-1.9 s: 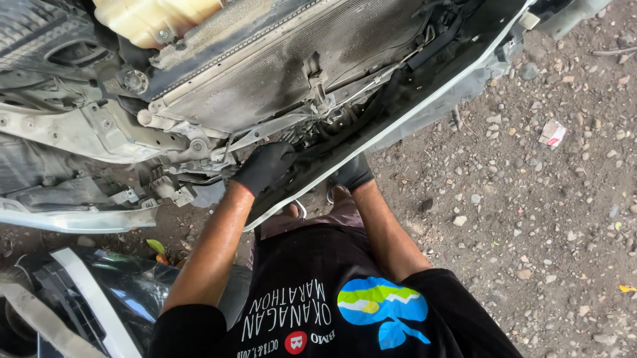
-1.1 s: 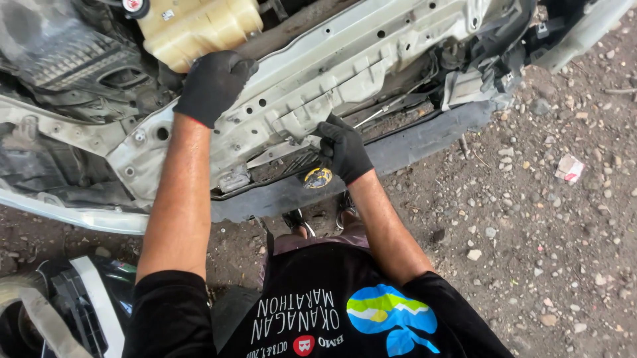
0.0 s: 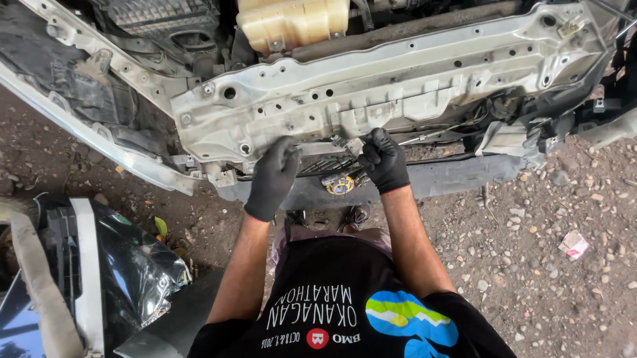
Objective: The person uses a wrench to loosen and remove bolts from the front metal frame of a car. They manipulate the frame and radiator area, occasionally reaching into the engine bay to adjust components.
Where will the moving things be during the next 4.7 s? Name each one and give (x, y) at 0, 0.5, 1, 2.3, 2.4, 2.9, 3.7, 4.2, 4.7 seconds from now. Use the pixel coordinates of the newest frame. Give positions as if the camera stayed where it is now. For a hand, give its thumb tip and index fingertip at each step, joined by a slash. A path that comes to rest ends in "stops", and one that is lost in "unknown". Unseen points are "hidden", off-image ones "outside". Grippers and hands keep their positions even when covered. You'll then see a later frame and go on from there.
long pale metal radiator support frame: (373, 89) (375, 91) (386, 96) (381, 119) (390, 120) (389, 164) (400, 164) (407, 171) (388, 185)
left hand: (298, 156)/(296, 141) (295, 149)/(291, 130) (304, 113)/(290, 68) (292, 125)/(289, 125) (288, 143)/(296, 131) (306, 187)/(321, 176) (318, 187)/(320, 156) (327, 182)/(327, 150) (321, 179)/(315, 164)
right hand: (382, 131)/(374, 140) (374, 134)/(368, 139) (379, 136)/(375, 140) (374, 148)/(373, 162) (374, 152)/(366, 162) (389, 167)/(373, 149) (377, 171)/(367, 157) (362, 168)/(357, 158) (369, 167)/(369, 158)

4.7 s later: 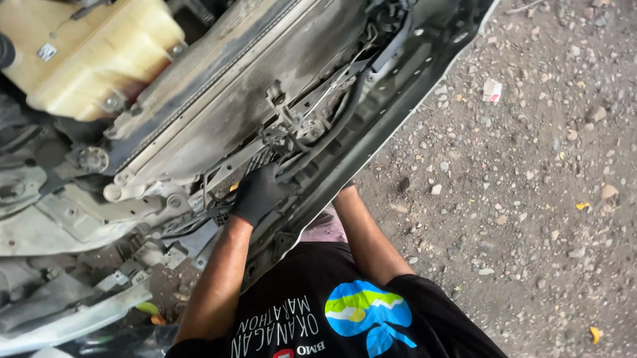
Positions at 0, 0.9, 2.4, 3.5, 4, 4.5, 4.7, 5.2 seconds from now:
long pale metal radiator support frame: (358, 149) (335, 90) (362, 110) (366, 104) (363, 104) (373, 101) (366, 98) (327, 77)
left hand: (301, 187)/(281, 174) (359, 65)/(360, 65) (391, 65)/(381, 58) (402, 40)/(398, 18) (400, 53)/(395, 19) (426, 87)/(417, 50) (384, 116)/(375, 91) (358, 53)/(347, 65)
right hand: (326, 140)/(319, 131) (356, 110)/(348, 131) (425, 75)/(420, 73) (425, 67)/(418, 67) (415, 93)/(413, 84) (422, 62)/(414, 62) (425, 49)/(416, 51) (394, 70)/(376, 71)

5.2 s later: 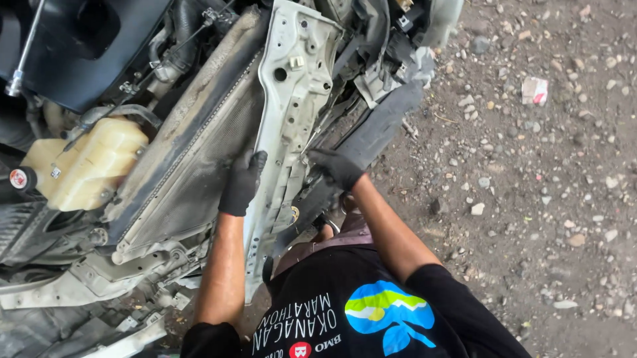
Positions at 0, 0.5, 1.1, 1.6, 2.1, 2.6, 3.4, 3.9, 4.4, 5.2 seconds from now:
long pale metal radiator support frame: (279, 154) (281, 145) (273, 143) (263, 147) (268, 145) (263, 148) (251, 148) (251, 148) (251, 148) (246, 125)
T-handle socket wrench: hidden hidden outside outside outside outside outside outside (393, 58) (388, 111)
screwdriver with worn reddish handle: hidden hidden hidden hidden hidden (359, 246) (191, 230) (22, 46) (59, 33) (132, 8)
left hand: (265, 155)/(264, 163) (256, 133)/(254, 144) (239, 108)/(233, 120) (248, 182)/(198, 168) (233, 200)/(202, 195) (231, 212)/(196, 211) (227, 211)/(228, 202) (51, 45)/(45, 48) unknown
right hand: (313, 156)/(309, 151) (300, 153)/(299, 162) (293, 142)/(295, 162) (285, 146)/(290, 160) (294, 156)/(298, 164) (349, 182)/(337, 192) outside outside (465, 62)/(454, 61) (454, 115)/(428, 122)

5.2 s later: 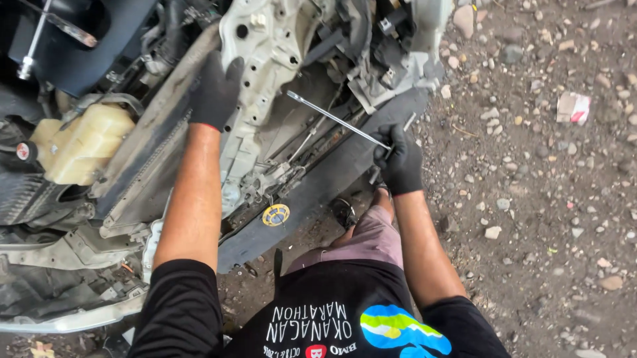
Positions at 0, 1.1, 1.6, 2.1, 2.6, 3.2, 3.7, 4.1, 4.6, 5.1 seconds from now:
long pale metal radiator support frame: (242, 134) (244, 142) (243, 142) (246, 142) (248, 150) (248, 153) (252, 144) (244, 155) stops
T-handle socket wrench: (340, 120) (341, 120) (340, 121) (340, 121) (334, 129) (346, 108) (331, 128) (303, 123) (331, 121) (312, 135)
left hand: (242, 63)/(226, 56) (249, 56)/(234, 60) (250, 56)/(233, 58) (251, 57)/(234, 58) (252, 61)/(238, 66) (253, 64)/(234, 63) (243, 72)/(228, 79) (331, 142)/(328, 144) (346, 132)/(345, 131) (328, 142)/(333, 144)
right hand: (402, 125)/(380, 131) (401, 121)/(383, 126) (400, 123)/(382, 127) (400, 122)/(382, 127) (374, 135)/(367, 139) (405, 93)/(403, 105) (364, 158)/(359, 152) (342, 169)/(333, 154) (367, 157)/(362, 148) (346, 166)/(351, 167)

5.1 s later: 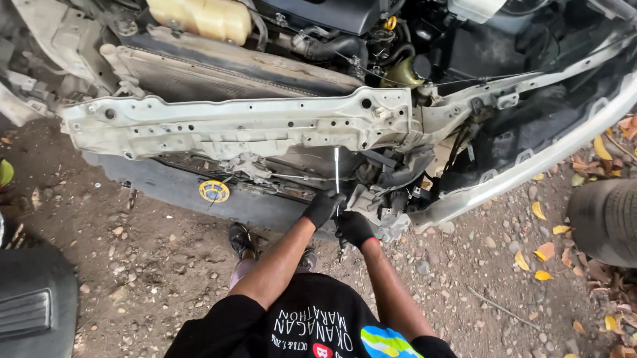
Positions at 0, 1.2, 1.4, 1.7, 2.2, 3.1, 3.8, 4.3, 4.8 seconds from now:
T-handle socket wrench: (337, 182) (344, 199) (343, 200) (345, 201) (351, 202) (352, 211) stops
left hand: (344, 197)/(341, 201) (345, 189)/(351, 193) (347, 187)/(354, 192) (348, 183)/(353, 190) (349, 171)/(354, 174) (352, 171)/(353, 168) (354, 173)/(354, 170) (348, 171)/(349, 169) (346, 167)/(352, 168)
right hand: (336, 222)/(335, 225) (338, 236)/(335, 230) (340, 240)/(342, 234) (352, 243)/(362, 241) (353, 251)/(358, 241) (369, 255)/(355, 246) (356, 253)/(356, 247) (356, 251)/(362, 242) (355, 248)/(358, 239)

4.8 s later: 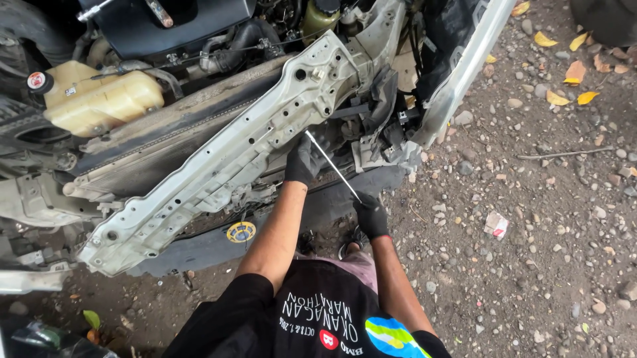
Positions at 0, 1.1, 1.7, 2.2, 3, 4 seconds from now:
T-handle socket wrench: (334, 167) (334, 168) (321, 165) stops
right hand: (355, 201)/(354, 191) (365, 203)/(357, 189) (340, 195)/(345, 197) (331, 196)/(338, 204) (352, 210)/(345, 188) (329, 187)/(331, 186)

